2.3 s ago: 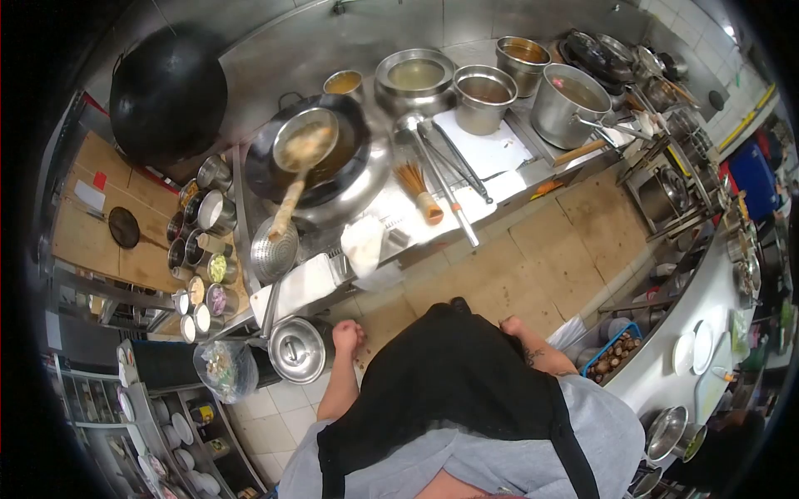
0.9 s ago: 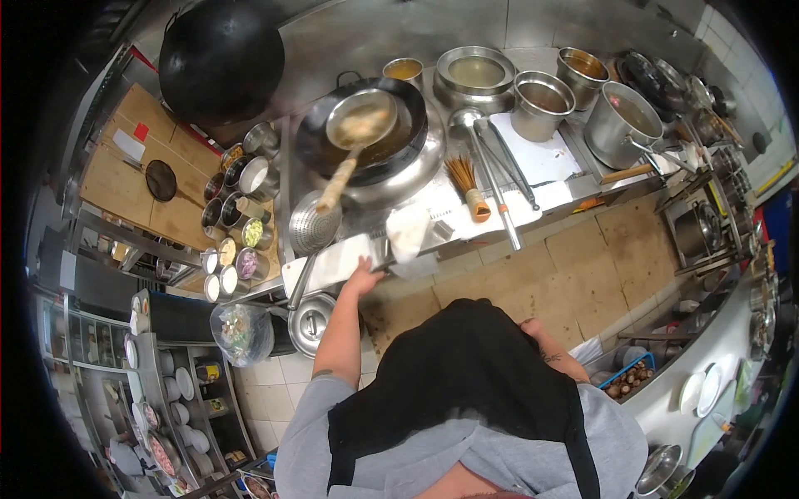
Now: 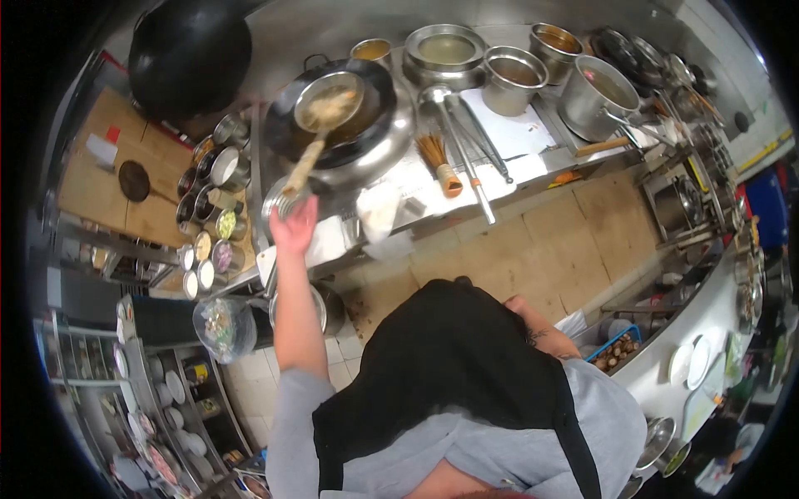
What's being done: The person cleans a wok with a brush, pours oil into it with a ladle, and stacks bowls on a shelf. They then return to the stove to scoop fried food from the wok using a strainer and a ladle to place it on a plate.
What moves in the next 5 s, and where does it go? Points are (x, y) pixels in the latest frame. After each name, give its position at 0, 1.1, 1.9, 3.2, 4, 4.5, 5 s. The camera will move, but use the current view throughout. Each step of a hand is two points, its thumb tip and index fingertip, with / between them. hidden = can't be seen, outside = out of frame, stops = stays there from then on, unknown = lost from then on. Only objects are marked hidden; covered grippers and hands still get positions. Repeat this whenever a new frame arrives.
mesh strainer with wooden handle: (326, 114) (318, 123) (324, 115) (318, 116) (305, 103) (320, 119) (324, 115)
long steel ladle: (458, 146) (458, 146) (458, 146) (461, 111) (447, 119) (457, 130) (455, 139)
golden fried food pieces: (331, 106) (320, 115) (327, 106) (317, 108) (302, 91) (320, 112) (325, 108)
left hand: (279, 205)/(304, 201) (307, 181)/(312, 178) (305, 237)/(321, 234) (294, 165)/(312, 161) (300, 193)/(302, 178) (295, 170)/(307, 165) (309, 214)/(327, 211)
right hand: (498, 307)/(503, 306) (497, 300)/(498, 301) (504, 288)/(505, 288) (478, 204)/(481, 199) (462, 220)/(469, 230) (478, 205)/(484, 191) (481, 199)/(483, 187)

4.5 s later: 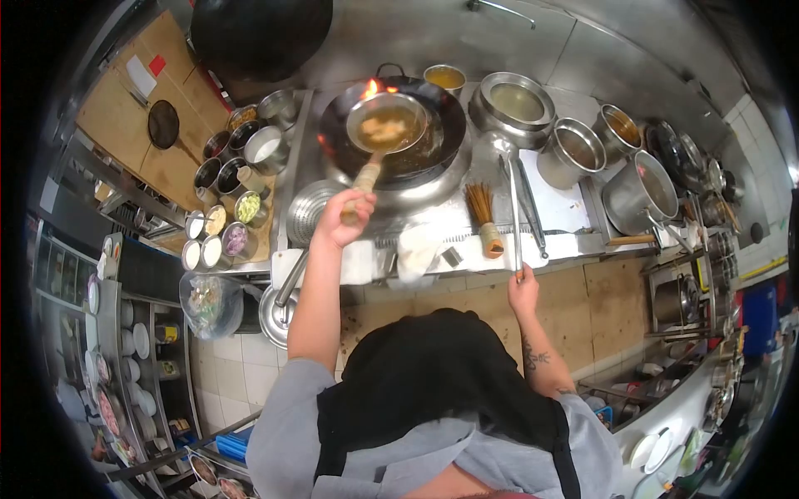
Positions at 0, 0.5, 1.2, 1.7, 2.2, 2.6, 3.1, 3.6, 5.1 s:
long steel ladle: (513, 193) (506, 199) (506, 214) stops
left hand: (358, 192)/(370, 189) (352, 238)/(371, 239) (354, 263)/(356, 264) stops
right hand: (516, 275)/(525, 263) (517, 269)/(522, 257) (510, 381)/(514, 386) (501, 384)/(504, 386) (507, 380)/(505, 380) (505, 368)/(504, 371) (509, 363)/(504, 361) (506, 370)/(505, 369) (515, 349)/(513, 355)

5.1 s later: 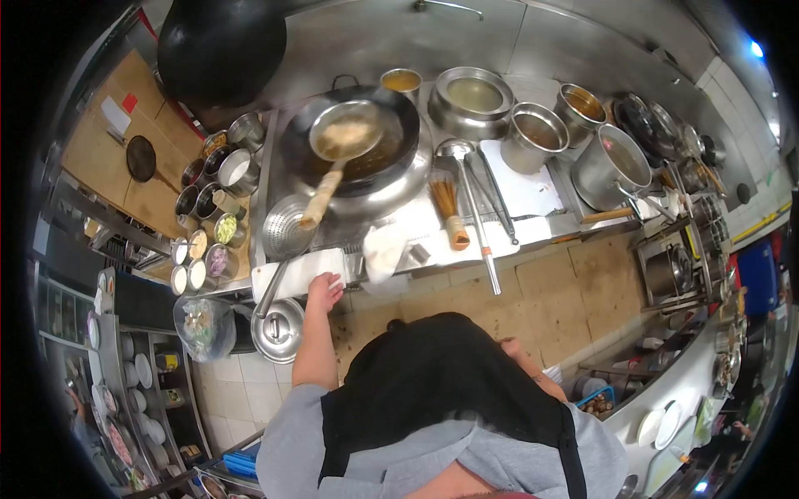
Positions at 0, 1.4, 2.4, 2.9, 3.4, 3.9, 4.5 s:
mesh strainer with wooden handle: (345, 142) (330, 135) (340, 145) (338, 147) (324, 134) stops
long steel ladle: (472, 205) (470, 194) (467, 160) (413, 151) (410, 135) (388, 157) (395, 140)
golden fried food pieces: (346, 133) (330, 121) (348, 134) (349, 137) (333, 121) (339, 127) (344, 129)
left hand: (329, 273)/(332, 273) (323, 231)/(320, 221) (312, 201)/(328, 196) (309, 195)/(323, 196) (323, 222)/(324, 210) (323, 236)/(325, 219) (313, 241)/(319, 222)
right hand: (497, 338)/(496, 344) (484, 270)/(491, 252) (452, 243)/(456, 240) (413, 243)/(420, 241) (423, 217)/(428, 205) (400, 223)/(404, 204) (405, 207)/(402, 192)

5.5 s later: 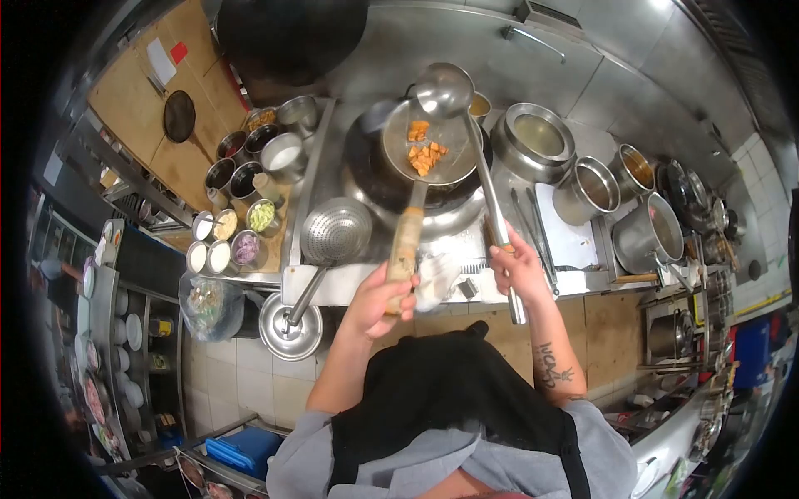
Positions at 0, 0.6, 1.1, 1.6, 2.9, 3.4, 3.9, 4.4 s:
mesh strainer with wooden handle: (428, 160) (428, 152) (427, 140) (432, 124) (451, 182) stops
long steel ladle: (482, 165) (488, 159) (487, 172) (490, 181) outside outside outside (629, 412)
golden fried food pieces: (424, 151) (423, 147) (424, 132) (436, 107) (649, 438) (630, 493) (631, 477) (631, 477)
left hand: (407, 286)/(412, 260) (411, 273)/(414, 250) (415, 273)/(417, 249) (421, 260)/(422, 236) (556, 393)/(559, 386) (560, 419)/(563, 412) (547, 411)/(552, 405) (526, 442)/(523, 440)
right hand: (494, 253)/(500, 224) (499, 249)/(512, 215) (504, 254)/(512, 224) (497, 261)/(509, 226) outside outside outside (561, 451)/(566, 445)

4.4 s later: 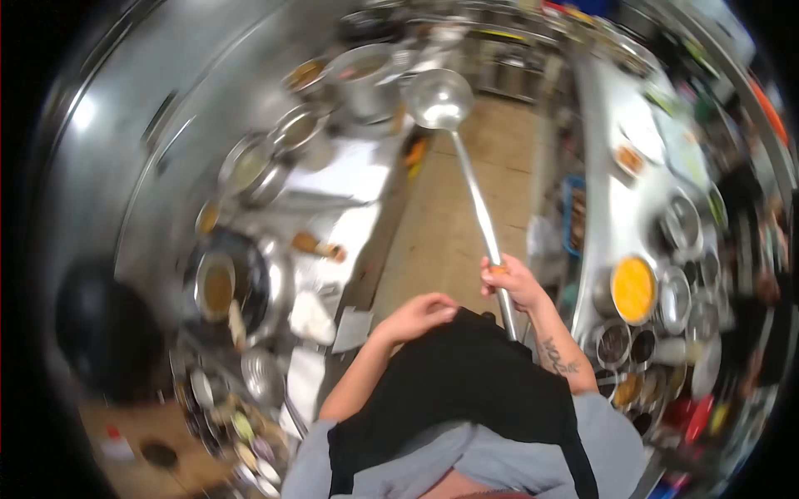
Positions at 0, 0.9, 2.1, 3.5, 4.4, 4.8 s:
long steel ladle: (469, 181) (310, 224) (328, 232) stops
left hand: (452, 312)/(456, 311) (357, 249)/(359, 245) (362, 297)/(363, 300) (473, 281)/(472, 292) (494, 310)/(489, 303) (491, 301)/(517, 293)
right hand: (484, 276)/(485, 266) (456, 289)/(460, 288) (497, 345)/(496, 350) (458, 309)/(460, 282) (475, 312)/(470, 300) (498, 305)/(491, 308)

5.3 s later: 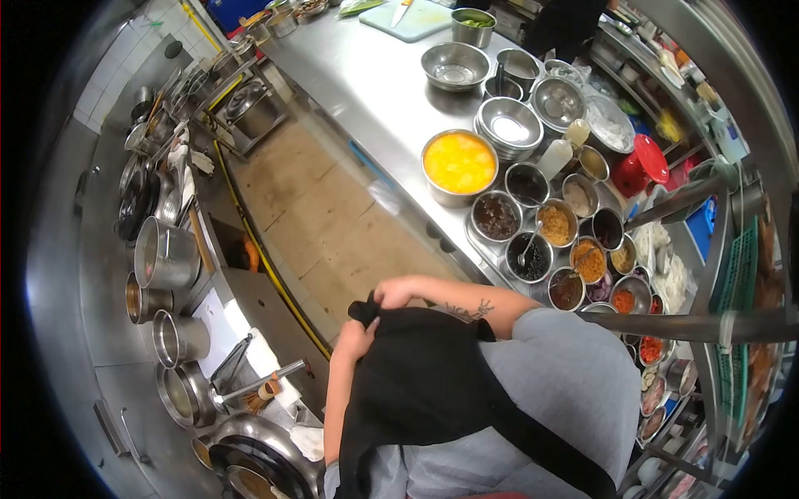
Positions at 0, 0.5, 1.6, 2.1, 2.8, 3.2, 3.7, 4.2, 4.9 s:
long steel ladle: (248, 387) (248, 387) (207, 398) (160, 333) (153, 360) (143, 372) (140, 408) (171, 483) (225, 488)
left hand: (377, 320)/(367, 323) (354, 353)/(348, 347) (307, 438)/(305, 436) (313, 445)/(315, 457) (370, 472)/(375, 482) (361, 475)/(364, 483) (354, 467)/(355, 477) stops
right hand: (383, 315)/(380, 310) (345, 314)/(343, 306) (256, 387)/(248, 381) (173, 310)/(174, 307) (142, 347)/(139, 343) (126, 357)/(135, 361) (116, 394)/(127, 396) (144, 467)/(153, 474) (244, 465)/(236, 465)

